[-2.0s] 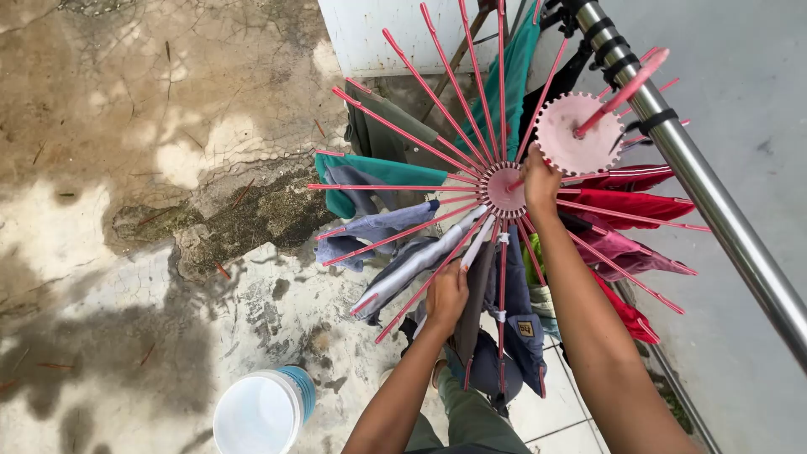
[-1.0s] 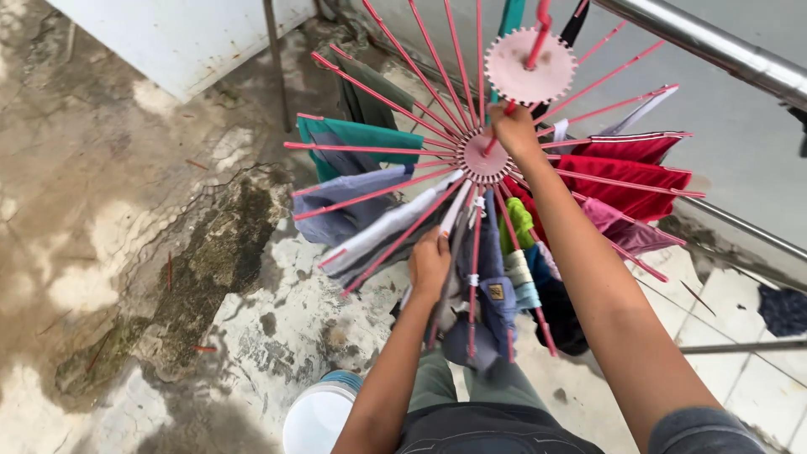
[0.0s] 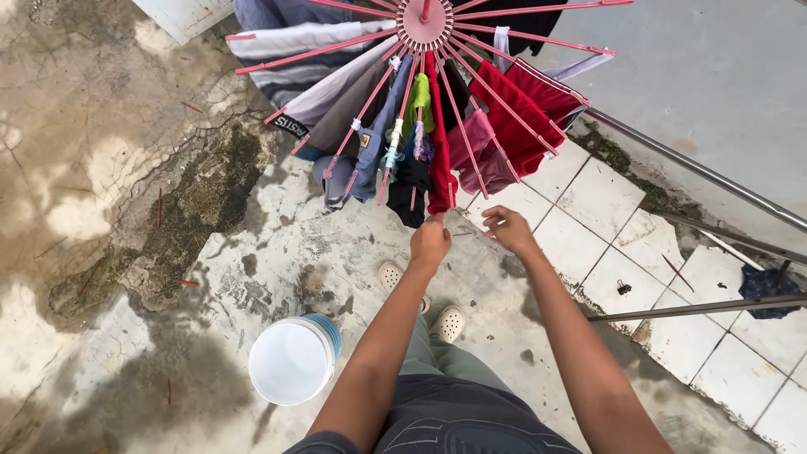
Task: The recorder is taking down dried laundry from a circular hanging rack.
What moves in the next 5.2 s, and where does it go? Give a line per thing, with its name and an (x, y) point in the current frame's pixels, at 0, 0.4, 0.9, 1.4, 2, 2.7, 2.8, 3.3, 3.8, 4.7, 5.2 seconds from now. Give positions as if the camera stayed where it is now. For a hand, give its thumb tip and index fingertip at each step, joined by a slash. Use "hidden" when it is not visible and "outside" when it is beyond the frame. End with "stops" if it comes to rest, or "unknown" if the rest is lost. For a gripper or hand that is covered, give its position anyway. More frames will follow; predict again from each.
pink circular laundry rack: (425, 19) (435, 40) (440, 49) (441, 42) stops
plain red underwear: (441, 158) (448, 176) (455, 184) (464, 176) (458, 233) (418, 267) (403, 266) (276, 305) (88, 259) (170, 17) (208, 52)
left hand: (444, 231)/(441, 213) (451, 235)/(447, 216) (446, 205)/(442, 195) (460, 201)/(461, 217) (451, 231)/(468, 227) (372, 245)/(393, 237) (344, 245)/(360, 233) (159, 289)/(177, 282) (29, 239)/(41, 226) outside (177, 1)/(194, 10)
right hand: (491, 223)/(484, 215) (461, 241)/(464, 214) (469, 202)/(472, 195) (481, 190)/(481, 193) (482, 189)/(476, 197) (468, 246)/(464, 258) (464, 253)/(452, 259) (390, 252)/(382, 250) (196, 198)/(196, 198) (260, 47)/(268, 50) (291, 113)/(298, 117)

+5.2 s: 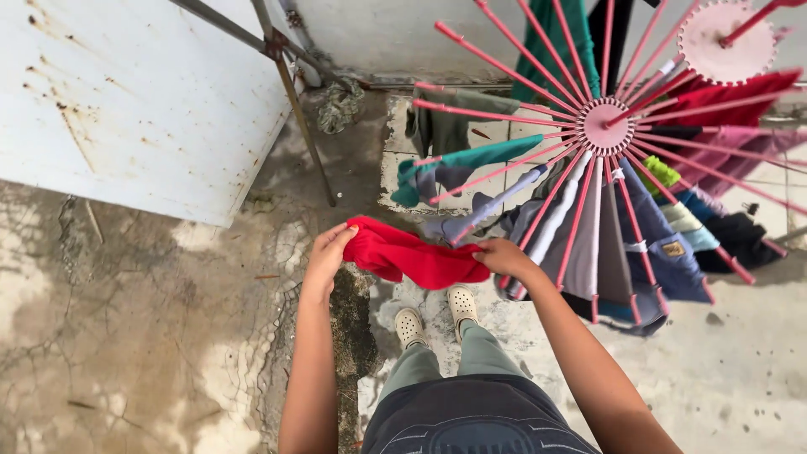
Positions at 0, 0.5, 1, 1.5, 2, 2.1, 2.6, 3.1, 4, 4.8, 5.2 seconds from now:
pink circular laundry rack: (605, 126) (605, 126) (605, 126) (605, 126) (605, 126) (605, 126) (605, 126) (605, 126) (605, 126) (605, 126) (622, 112)
plain red underwear: (414, 256) (378, 266) (380, 212) (489, 234) (560, 222) (562, 219) (602, 192) (593, 183) (559, 185) (533, 212) (519, 193)
left hand: (352, 229)/(360, 225) (319, 221)/(326, 217) (276, 228)/(286, 219) (407, 232)/(416, 225) (510, 253)/(518, 249) (511, 257)/(520, 253) (562, 254)/(560, 259) (554, 228)/(554, 233) (532, 210)/(527, 218) (475, 250)/(472, 256) (460, 199)/(462, 204)
right hand: (474, 256)/(474, 253) (456, 301)/(467, 309) (471, 177)/(462, 175) (557, 179)/(550, 184) (611, 143)/(618, 142) (616, 135)/(622, 133) (582, 263)/(572, 251) (542, 246)/(553, 233) (543, 222)/(546, 223) (492, 266)/(498, 264) (568, 243)/(560, 237)

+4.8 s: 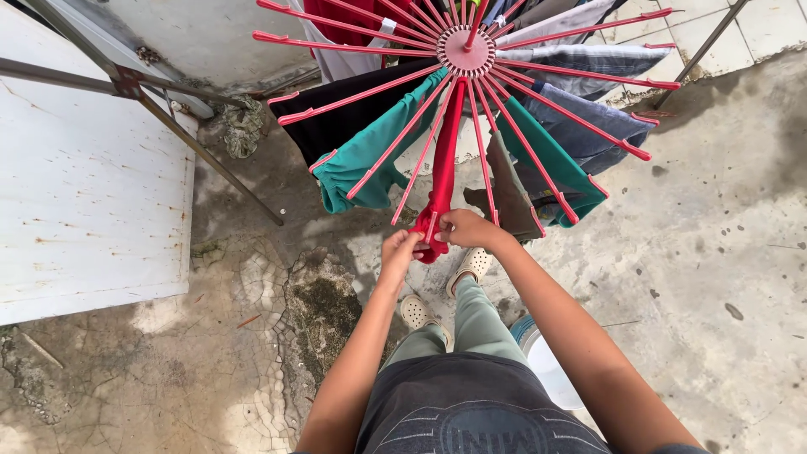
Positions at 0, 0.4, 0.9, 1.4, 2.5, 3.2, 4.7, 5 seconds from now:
pink circular laundry rack: (467, 49) (476, 43) (479, 29) (471, 33) (478, 21) (473, 33) (488, 29) (497, 37)
plain red underwear: (443, 177) (419, 165) (436, 10) stops
left hand: (418, 232)/(418, 239) (376, 196)/(381, 199) (345, 187)/(331, 180) (422, 198)/(413, 183) (482, 242)/(484, 227) (461, 244)/(464, 229) (379, 193)/(375, 180) (382, 193)/(372, 178)
right hand: (439, 239)/(444, 234) (485, 189)/(477, 187) (546, 194)/(538, 191) (547, 191)/(550, 179) (512, 220)/(511, 210) (540, 222)/(540, 212) (559, 192)/(554, 182) (567, 178)/(560, 169)

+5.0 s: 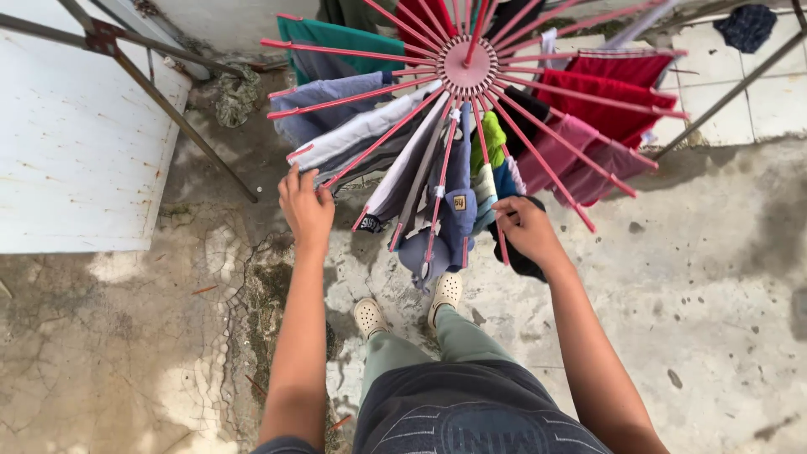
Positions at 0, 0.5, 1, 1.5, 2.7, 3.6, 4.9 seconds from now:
gray underwear with blue waistband: (416, 183) (416, 183) (385, 222) (406, 230) outside outside (371, 369)
left hand: (322, 189)/(315, 172) (353, 232)/(357, 241) (355, 221)/(358, 226) (374, 187)/(376, 181) (419, 360)/(412, 346) (325, 282)/(344, 273) (398, 268)/(409, 263)
right hand: (501, 218)/(497, 207) (445, 254)/(441, 246) (444, 266)/(437, 256) (440, 271)/(432, 259) (425, 348)/(373, 306) (346, 315)/(337, 292) (489, 237)/(490, 234)

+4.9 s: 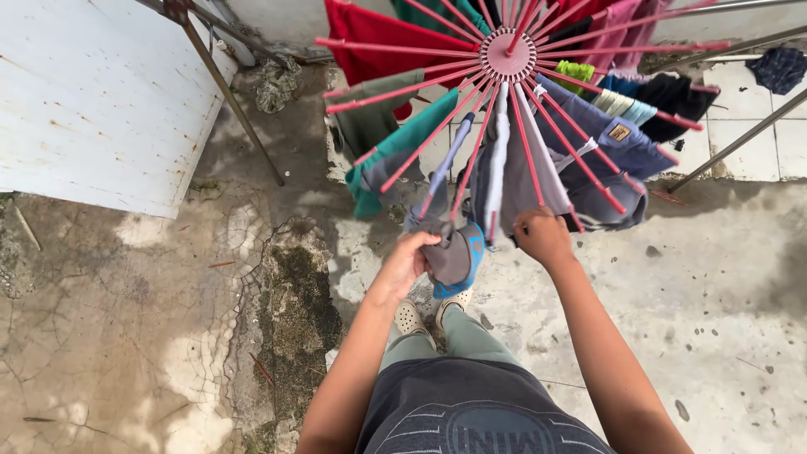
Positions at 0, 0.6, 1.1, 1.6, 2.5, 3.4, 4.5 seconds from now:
pink circular laundry rack: (508, 54) (502, 67) stops
gray underwear with blue waistband: (451, 259) (471, 293) (415, 289) (373, 287) (352, 280) (325, 288) (217, 262)
left hand: (430, 239)/(441, 236) (445, 277)/(448, 274) (381, 276)/(420, 266) (358, 277)/(363, 271) (339, 274)/(343, 287) (270, 284)/(275, 269) (128, 255)/(134, 244)
right hand: (517, 226)/(518, 224) (500, 224)/(481, 222) (445, 259)/(440, 268) (398, 247)/(392, 245) (384, 242)/(381, 245) (410, 245)/(409, 252) (313, 168)/(320, 175)

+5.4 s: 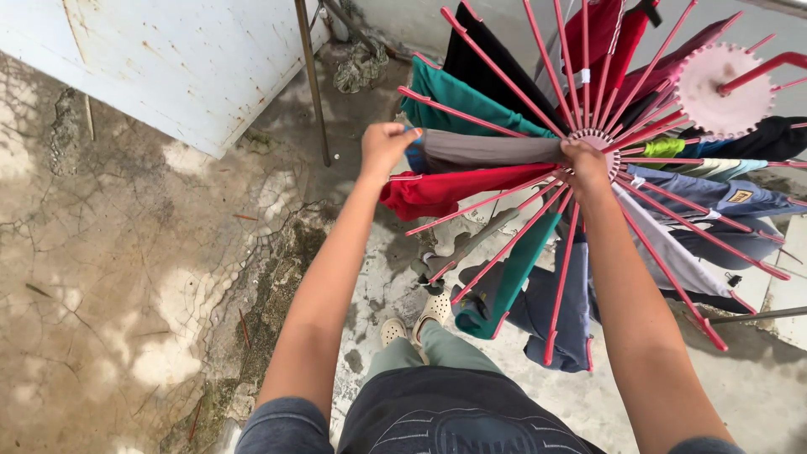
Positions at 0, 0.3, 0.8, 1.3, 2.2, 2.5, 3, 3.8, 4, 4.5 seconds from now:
pink circular laundry rack: (590, 156) (590, 156) (599, 152) (632, 161) (666, 176) (670, 171) (691, 173) (704, 183) (705, 178) (702, 173)
gray underwear with blue waistband: (479, 151) (486, 133) (490, 121) (560, 102) (560, 102) (560, 102) (560, 102) hidden hidden hidden
left hand: (417, 132)/(408, 143) (412, 120)/(410, 107) (423, 121)/(425, 113) (467, 131)/(478, 93) (527, 234)/(539, 216) (521, 231)/(533, 215) (515, 231)/(525, 215) (539, 278)/(541, 263) (527, 281)/(528, 266) (537, 328)/(537, 324)
right hand: (564, 142)/(563, 141) (569, 143)/(567, 144) (572, 152)/(563, 150) (581, 232)/(583, 222) (528, 262)/(541, 263) (515, 241)/(543, 231) (589, 271)/(591, 262) (697, 358)/(684, 342) (695, 355)/(681, 339) (627, 353)/(623, 336)

